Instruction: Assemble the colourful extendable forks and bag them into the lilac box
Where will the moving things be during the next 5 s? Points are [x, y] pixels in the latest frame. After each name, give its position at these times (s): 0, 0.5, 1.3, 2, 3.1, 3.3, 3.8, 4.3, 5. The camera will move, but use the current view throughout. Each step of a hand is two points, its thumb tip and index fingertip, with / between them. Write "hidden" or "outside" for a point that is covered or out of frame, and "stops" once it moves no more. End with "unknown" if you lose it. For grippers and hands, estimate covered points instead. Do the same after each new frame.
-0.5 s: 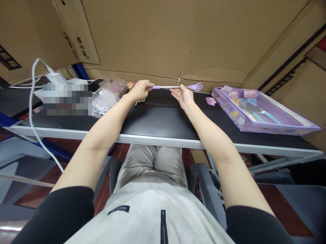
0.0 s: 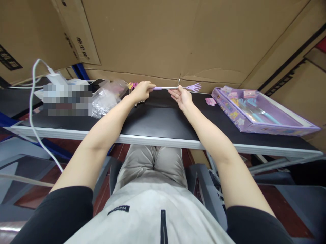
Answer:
purple extendable hand-shaped fork: [171, 88] [171, 88] [171, 88] [173, 86] [172, 85] [169, 83] [167, 84] [163, 86] [162, 85]
right hand: [179, 79]/[176, 87] [180, 79]/[176, 87] [177, 78]/[174, 86] [188, 74]/[183, 84] [184, 76]/[182, 85] [180, 76]/[177, 84] [177, 75]/[174, 85] [173, 76]/[170, 85] [173, 77]/[173, 85]

